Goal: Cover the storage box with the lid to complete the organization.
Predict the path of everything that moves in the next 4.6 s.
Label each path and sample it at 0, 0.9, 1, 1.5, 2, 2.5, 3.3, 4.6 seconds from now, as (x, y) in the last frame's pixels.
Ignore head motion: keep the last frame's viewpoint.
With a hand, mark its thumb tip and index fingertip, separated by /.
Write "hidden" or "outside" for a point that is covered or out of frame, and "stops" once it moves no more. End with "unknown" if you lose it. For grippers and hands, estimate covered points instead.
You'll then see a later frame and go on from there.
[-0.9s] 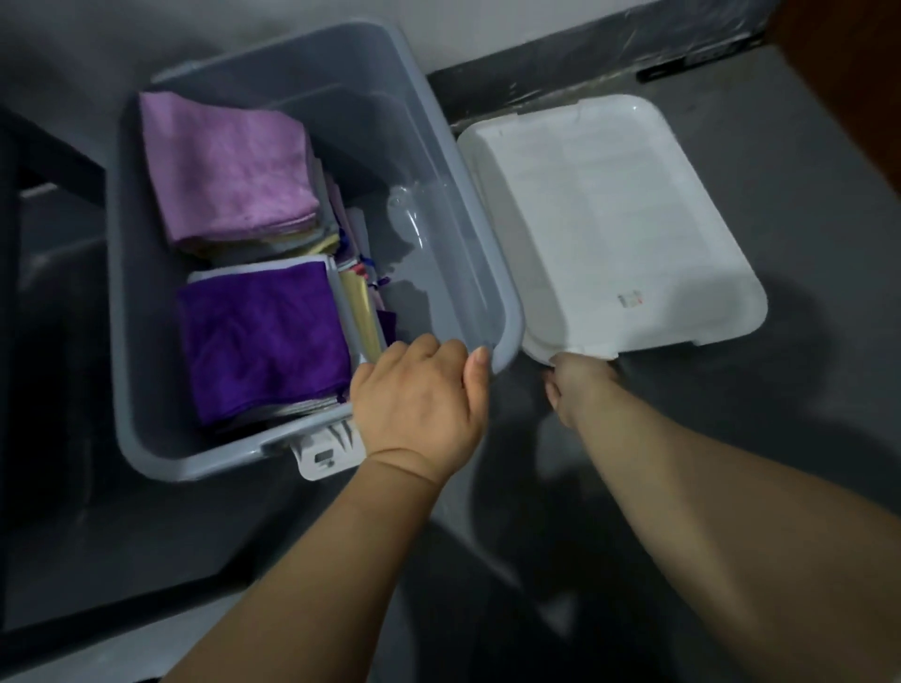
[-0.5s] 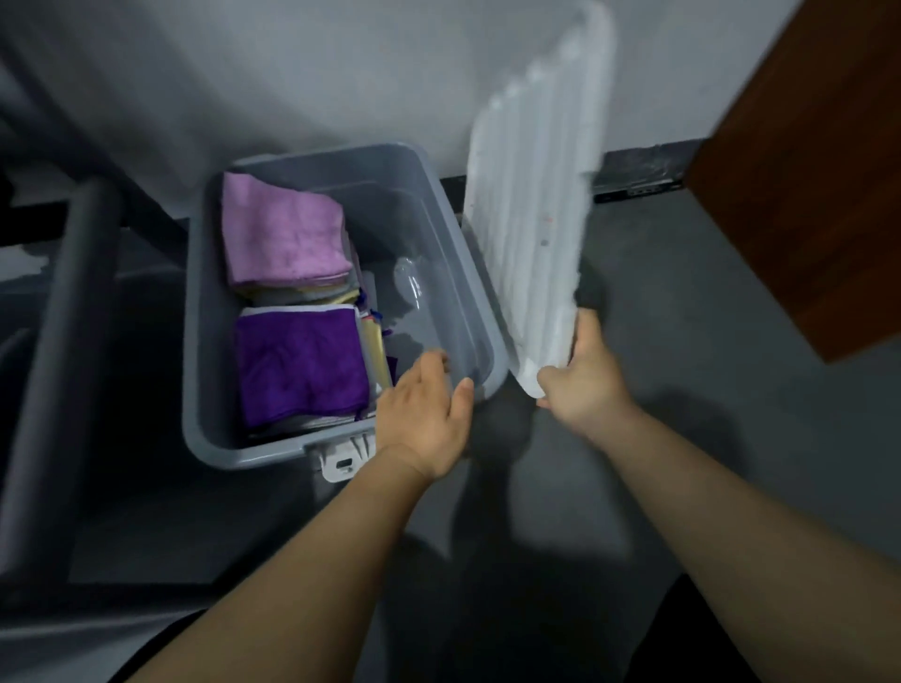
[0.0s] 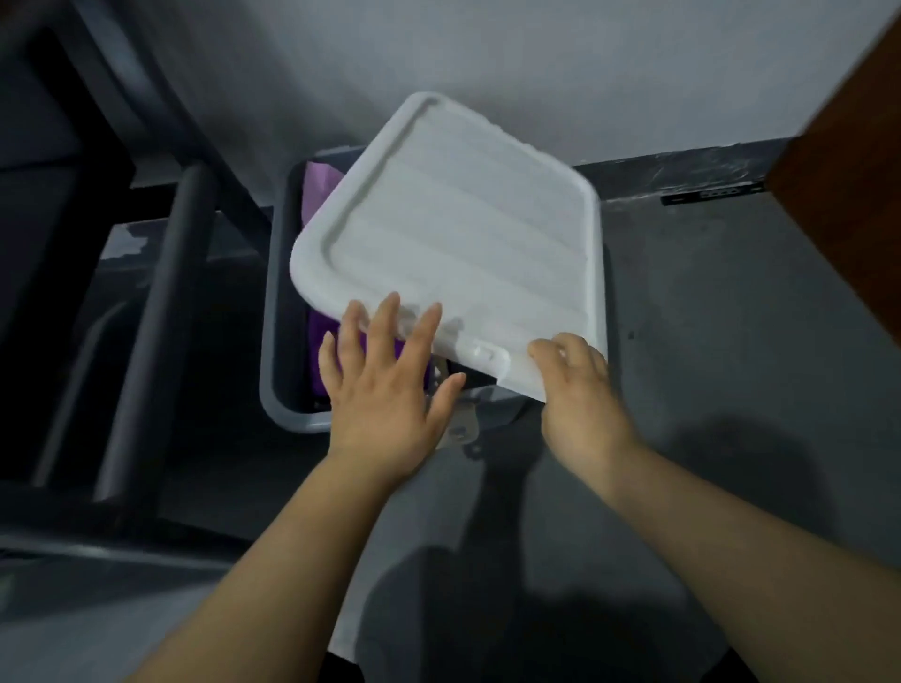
white plastic storage box lid: (458, 242) (414, 258) (410, 260) (407, 268) (401, 268) (389, 265) (418, 252) (419, 256)
left hand: (454, 373)/(428, 307) (394, 374)/(400, 342) (391, 380)/(396, 350) (389, 450)/(389, 363) (386, 410)/(381, 381) (379, 351)/(370, 320) (361, 141)/(344, 115) (378, 159)/(361, 146)
right hand: (578, 410)/(536, 358) (497, 425)/(502, 365) (503, 430)/(501, 366) (492, 462)/(482, 373) (452, 405)/(456, 370) (438, 356)/(444, 331) (408, 141)/(418, 120) (401, 159)/(414, 153)

